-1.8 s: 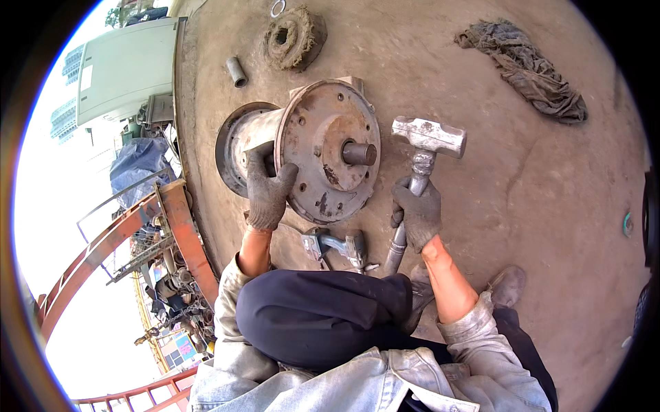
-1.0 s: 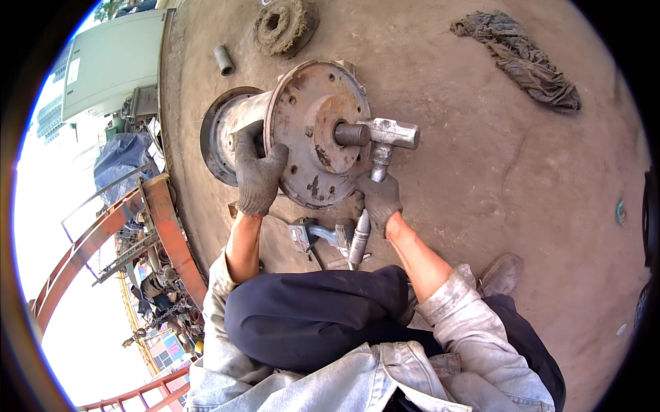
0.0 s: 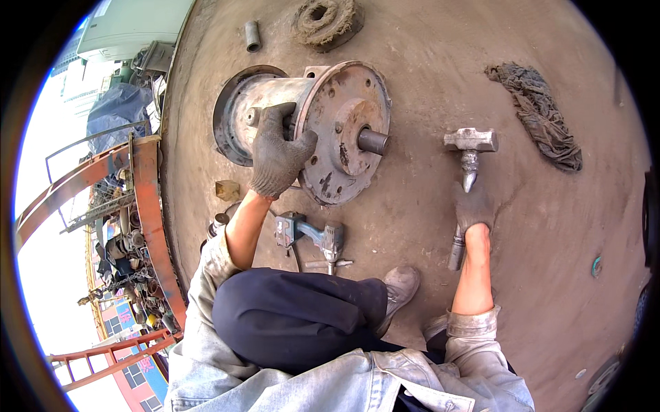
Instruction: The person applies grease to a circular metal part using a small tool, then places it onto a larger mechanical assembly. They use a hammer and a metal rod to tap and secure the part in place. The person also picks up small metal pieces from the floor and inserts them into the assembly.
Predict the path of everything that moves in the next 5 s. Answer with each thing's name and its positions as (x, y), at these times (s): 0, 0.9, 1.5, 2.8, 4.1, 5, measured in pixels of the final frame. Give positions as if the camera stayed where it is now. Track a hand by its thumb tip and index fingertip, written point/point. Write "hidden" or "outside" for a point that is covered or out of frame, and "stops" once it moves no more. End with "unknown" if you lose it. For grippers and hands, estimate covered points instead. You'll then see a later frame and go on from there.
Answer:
steel sledge hammer with metal handle: (470, 167) (454, 127) (476, 170) (408, 123) (531, 19) (481, 105)
round metal motor end cover: (344, 133) (359, 75) (357, 66) (355, 73) stops
left hand: (308, 132)/(292, 108) (344, 58)/(310, 54) (349, 47)/(320, 52) (333, 49)/(304, 53) (333, 70)/(299, 62) (327, 67)/(297, 57)
right hand: (458, 182)/(465, 177) (398, 36)/(400, 40) (475, 192)/(485, 188) (395, 156)/(405, 150) (516, 51)/(520, 55) (449, 141)/(462, 136)

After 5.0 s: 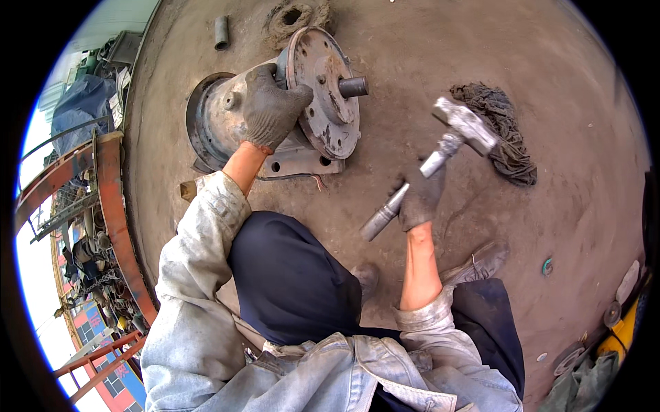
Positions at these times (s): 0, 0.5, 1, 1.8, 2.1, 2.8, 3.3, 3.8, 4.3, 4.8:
steel sledge hammer with metal handle: (443, 150) (468, 131) (390, 124) (449, 105) (390, 125) (370, 90) (412, 119) (472, 142) (423, 137) (386, 121)
right hand: (411, 162)/(424, 156) (438, 138)/(444, 137) (373, 144)/(376, 143) (424, 122)/(432, 118) (386, 142)/(393, 140) (353, 114)/(360, 110) (395, 132)/(401, 132) (430, 149)/(441, 145) (399, 156)/(406, 150) (370, 145)/(375, 143)

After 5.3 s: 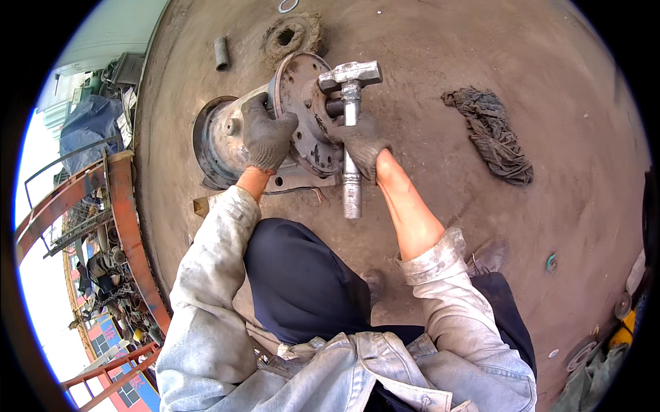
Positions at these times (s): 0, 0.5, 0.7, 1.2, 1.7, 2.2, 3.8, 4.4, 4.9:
steel sledge hammer with metal handle: (351, 106) (458, 133) (370, 140) (421, 140) (416, 130) (400, 133) (451, 99) (376, 110) (391, 126)
round metal motor end cover: (311, 113) (306, 117) (311, 116) (306, 122) (289, 129) (302, 118) (300, 110) (296, 112) (296, 116)
left hand: (290, 111)/(268, 98) (283, 117)/(262, 99) (284, 115)/(263, 100) (292, 103)/(269, 94) (303, 179)/(278, 159) (312, 145)/(274, 132) (315, 146)/(274, 134) (316, 146)/(276, 134) (307, 130)/(262, 122)
right hand: (338, 129)/(346, 118) (419, 138)/(425, 138) (353, 168)/(358, 167) (412, 157)/(412, 152) (398, 136)/(400, 143) (380, 136)/(381, 143) (412, 104)/(414, 105) (370, 133)/(372, 126) (376, 147)/(382, 143)

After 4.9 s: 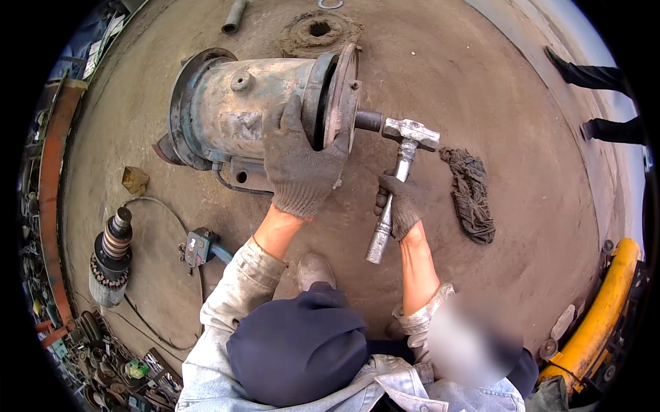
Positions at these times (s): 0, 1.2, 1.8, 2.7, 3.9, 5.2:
steel sledge hammer with metal handle: (403, 163) (413, 166) (440, 159) (459, 179) (430, 137) (357, 165)
round metal motor end cover: (342, 111) (340, 117) (338, 117) (334, 119) stops
left hand: (344, 131)/(298, 97) (320, 118)/(297, 93) (314, 115)/(294, 89) (311, 116)/(290, 90) (298, 125)/(278, 92) (308, 131)/(266, 101)
right hand: (382, 177)/(386, 176) (391, 180)/(393, 180) (414, 170)/(418, 168) (420, 177)/(423, 176) (397, 146)/(400, 145) (343, 183)/(345, 186)

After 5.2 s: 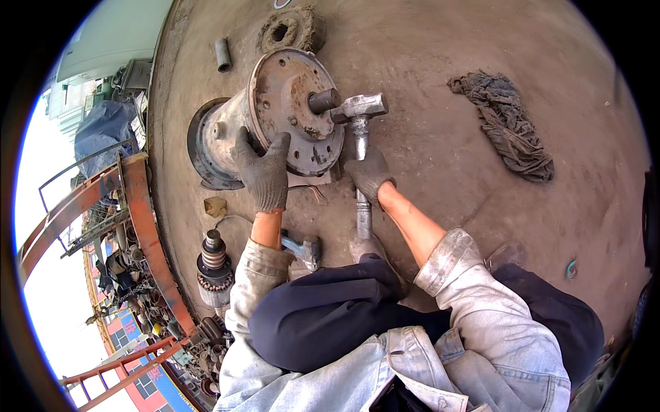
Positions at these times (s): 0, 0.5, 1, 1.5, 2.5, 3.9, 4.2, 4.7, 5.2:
steel sledge hammer with metal handle: (361, 136) (391, 117) (437, 106) (421, 110) (348, 145) (335, 112) (420, 97) (338, 106) (335, 107)
round metal motor end cover: (297, 111) (291, 115) (288, 116) stops
left hand: (277, 139)/(240, 134) (288, 152)/(242, 129) (286, 146)/(244, 125) (278, 142)/(239, 124) (286, 155)/(241, 139) (256, 108)/(229, 100) (258, 110)/(233, 101) (254, 110)/(237, 104) (259, 112)/(241, 106)
right hand: (353, 158)/(358, 160) (368, 143)/(373, 142) (405, 118)/(408, 122) (398, 127)/(402, 129) (345, 173)/(351, 171) (325, 145)/(332, 139) (390, 109)/(397, 113) (336, 136)/(342, 129) (333, 139)/(339, 127)

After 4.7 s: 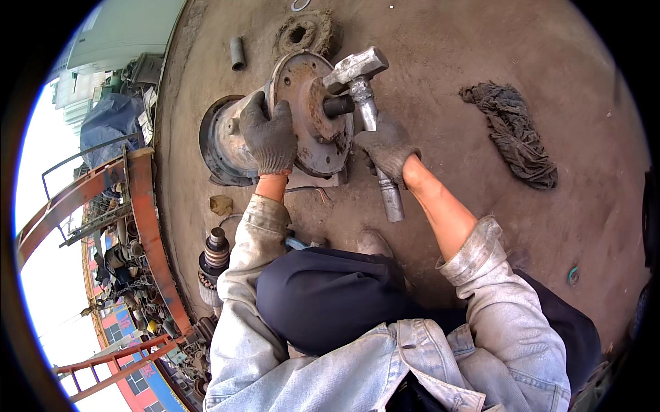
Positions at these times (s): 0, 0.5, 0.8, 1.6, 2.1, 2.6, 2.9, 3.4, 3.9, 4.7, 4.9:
steel sledge hammer with metal handle: (367, 105) (364, 106) (389, 96) (461, 150) (455, 145) (454, 146) (452, 145) (438, 97) (394, 107) (448, 141) (449, 141)
left hand: (285, 100)/(267, 92) (289, 102)/(271, 95) (294, 98)/(276, 90) (350, 145)/(285, 138) (349, 149)/(293, 141) (348, 150)/(294, 143) (339, 148)/(293, 142) (330, 147)/(291, 143) (327, 142)/(298, 143) (347, 152)/(289, 148) (348, 150)/(290, 147)
right hand: (364, 134)/(369, 128) (360, 136)/(367, 125) (365, 123)/(376, 116) (446, 157)/(450, 158) (438, 156)/(444, 160) (436, 157)/(442, 162) (439, 147)/(442, 153) (415, 110)/(421, 108) (387, 134)/(392, 126) (433, 159)/(436, 162) (435, 161)/(438, 164)

